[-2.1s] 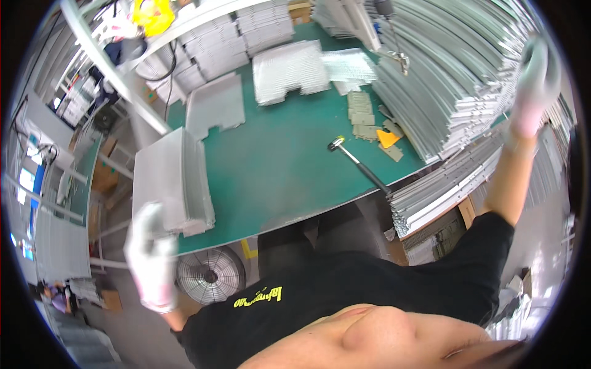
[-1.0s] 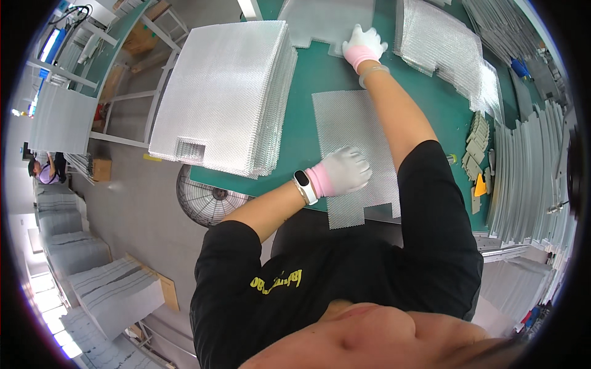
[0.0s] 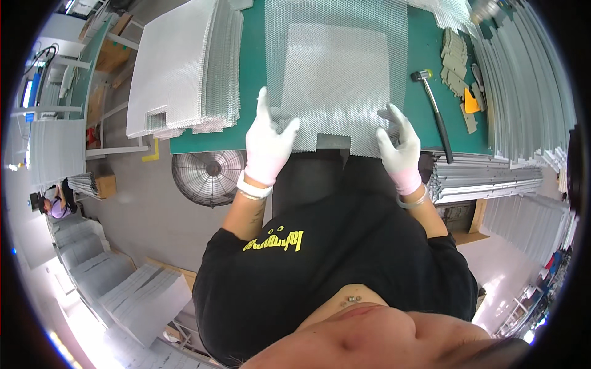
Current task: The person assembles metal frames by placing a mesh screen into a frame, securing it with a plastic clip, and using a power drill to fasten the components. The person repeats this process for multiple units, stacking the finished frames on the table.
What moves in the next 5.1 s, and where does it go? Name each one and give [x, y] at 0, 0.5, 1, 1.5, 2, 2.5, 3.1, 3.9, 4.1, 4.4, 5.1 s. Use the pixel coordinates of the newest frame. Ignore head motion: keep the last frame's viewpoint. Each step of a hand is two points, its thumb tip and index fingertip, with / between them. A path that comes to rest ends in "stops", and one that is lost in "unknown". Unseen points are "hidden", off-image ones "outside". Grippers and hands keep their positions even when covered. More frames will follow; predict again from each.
expanded metal mesh sheet: [336, 69] [338, 87] [337, 83] [339, 75] [339, 75] [339, 75] hidden hidden hidden hidden hidden
expanded metal mesh sheet: hidden hidden hidden hidden outside [340, 28] [336, 76] [333, 76] [332, 83] stops
left hand: [298, 123]/[266, 92] [305, 121]/[281, 88] [304, 123]/[280, 91] [301, 114]/[292, 84] [304, 110]/[285, 73] [262, 90]/[264, 59] [308, 110]/[277, 79] [304, 115]/[274, 86] [303, 112]/[297, 83] [306, 109]/[299, 85] [313, 112]/[303, 86]
right hand: [381, 129]/[389, 105] [377, 129]/[387, 108] [374, 129]/[383, 109] [420, 30]/[429, 21] outside [425, 47]/[428, 27] [376, 110]/[386, 84] [391, 91]/[395, 82] [444, 21]/[449, 12] [453, 10]/outside [283, 1]/outside

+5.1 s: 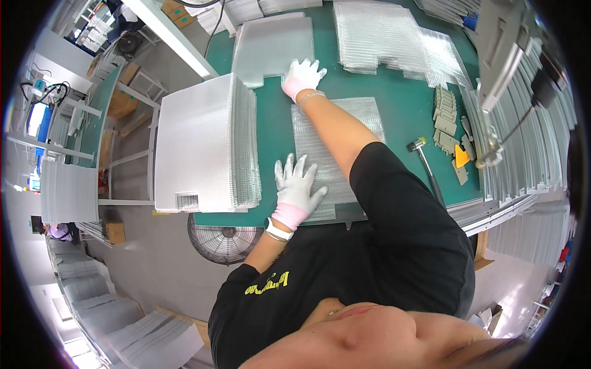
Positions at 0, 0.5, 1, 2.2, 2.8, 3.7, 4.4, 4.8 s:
fine metal mesh sheet: [275, 48] [271, 46] [275, 34] [340, 156] [343, 155] [342, 154] [342, 154] hidden
layered metal mesh screen: hidden hidden hidden hidden hidden hidden [352, 150] [340, 154]
left hand: [324, 189]/[314, 165] [317, 206]/[307, 178] [312, 211]/[300, 185] [318, 193]/[290, 167] [313, 193]/[289, 168] [313, 182]/[306, 165] [321, 196]/[301, 168] [319, 188]/[301, 162]
right hand: [291, 75]/[298, 63] [290, 58]/[300, 40] [296, 11]/outside [382, 196]/[386, 179] [390, 190]/[391, 178] [456, 46]/[462, 30] [390, 192]/[409, 153] [374, 183]/[390, 152]

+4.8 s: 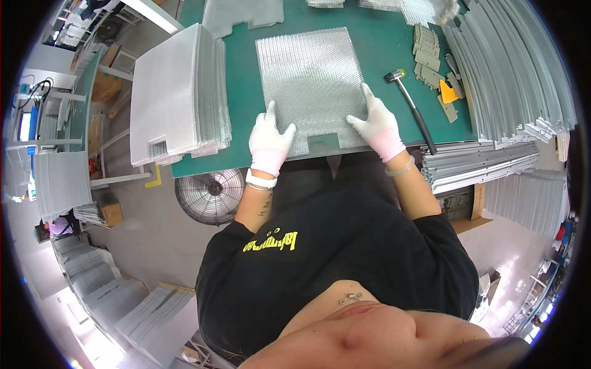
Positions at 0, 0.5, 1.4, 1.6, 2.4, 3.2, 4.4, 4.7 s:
layered metal mesh screen: [311, 89] [312, 91] [316, 104] [318, 106] [318, 110] [317, 110] [328, 125] [331, 128]
gray-green plastic clip: hidden hidden [369, 143] [336, 194] [329, 166] [327, 171] [353, 174] [353, 177]
left hand: [293, 126]/[271, 102] [291, 128]/[271, 103] [302, 172]/[309, 171] [302, 161]/[307, 159] [308, 161]/[314, 159] [318, 165]/[324, 173] [357, 158]/[364, 132] [354, 160]/[364, 137]
right hand: [351, 118]/[366, 85] [349, 120]/[360, 94] [377, 153]/[364, 123] [338, 196]/[331, 174] [331, 166]/[329, 161] [344, 156]/[340, 162] [364, 158]/[355, 157] [367, 160]/[359, 159]

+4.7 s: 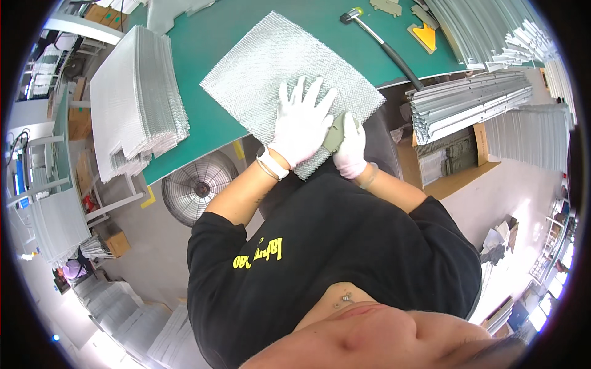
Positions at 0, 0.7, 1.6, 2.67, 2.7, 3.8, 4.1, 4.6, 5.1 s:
layered metal mesh screen: [291, 86] [283, 57] [294, 72] [279, 48] [279, 48] [279, 48] [283, 42] [284, 34] [291, 47]
gray-green plastic clip: [333, 137] [309, 104] [331, 122] [292, 78] [292, 78] [292, 78] [276, 84] [281, 73] [297, 87]
aluminum frame strip: hidden hidden hidden [391, 115] [360, 112] [366, 154] [368, 147] [361, 147] [373, 134]
left hand: [329, 117]/[334, 88] [290, 112]/[288, 91] [315, 112]/[319, 88] [345, 128]/[360, 114] [314, 117]/[332, 112] [317, 120]/[328, 112] [311, 60]/[330, 57] [321, 47]/[328, 45] [328, 88]/[338, 77]
right hand: [345, 114]/[335, 115] [390, 133]/[385, 123] [325, 117]/[319, 122] [350, 170]/[344, 164] [361, 159]/[351, 154] [334, 81]/[328, 76] [356, 100]/[353, 75] [352, 104]/[350, 78] [341, 51]/[338, 47]

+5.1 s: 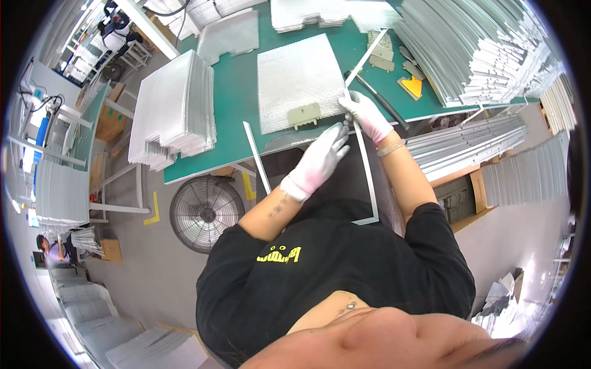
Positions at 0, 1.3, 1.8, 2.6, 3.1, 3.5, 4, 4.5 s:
layered metal mesh screen: [301, 81] outside outside outside [255, 19] [223, 11] [254, 55] [199, 41]
gray-green plastic clip: [304, 114] [230, 44] [252, 39] [249, 45] [273, 91] [245, 73] [269, 103] [219, 56]
aluminum frame strip: [367, 171] [275, 130] [276, 130] [272, 127] [289, 125] [272, 113] [284, 121] [266, 91]
left hand: [329, 124]/[339, 119] [189, 79]/[190, 73] [220, 62]/[215, 52] [216, 69]/[211, 58] [247, 112]/[240, 96] [204, 78]/[199, 91] [228, 107]/[225, 97] [201, 182]/[223, 166]
right hand: [343, 98]/[342, 97] [316, 27]/[336, 35] [344, 27]/[356, 39] [353, 33]/[356, 37] [334, 81]/[331, 67] [337, 32]/[341, 25] [335, 73]/[333, 58] [382, 83]/[375, 84]

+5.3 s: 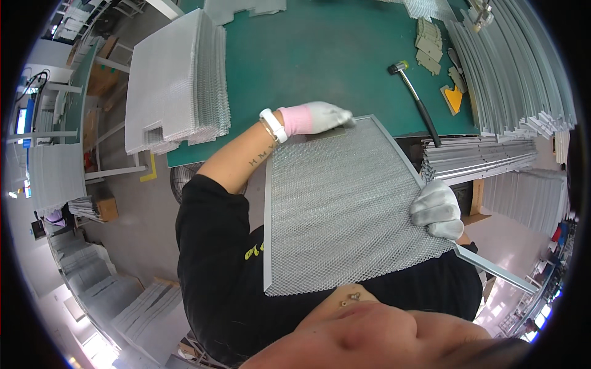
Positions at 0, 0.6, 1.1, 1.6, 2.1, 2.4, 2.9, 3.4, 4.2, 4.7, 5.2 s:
layered metal mesh screen: [346, 208] [352, 179] [345, 116] [336, 99] [331, 116] [319, 126] [311, 112] [302, 112] [298, 107] [314, 103] [329, 73]
gray-green plastic clip: [327, 134] [332, 131] hidden hidden hidden hidden hidden hidden [306, 162] [314, 156] [326, 143]
aluminum frame strip: [356, 118] [335, 127] [461, 95] [423, 98] [328, 77] [302, 87] [269, 64] [261, 55] [220, 53] [275, 51] [329, 7]
left hand: [346, 117]/[346, 124] [249, 187]/[264, 170] [241, 133]/[232, 123] [228, 101]/[222, 95] [241, 109]/[234, 98] [246, 110]/[220, 93] [235, 83]/[195, 79] [212, 82]/[193, 72] [220, 69]/[195, 59] [236, 68]/[215, 55] [210, 41]/[188, 17]
right hand: [424, 236]/[436, 224] [453, 177]/[443, 162] [440, 87]/[460, 61] [450, 70]/[443, 22] [425, 92]/[402, 65] [385, 99]/[337, 81] [373, 72]/[309, 60] [307, 72]/[259, 49] [262, 69]/[214, 57] [329, 54]/[289, 30] [435, 94]/[441, 76]

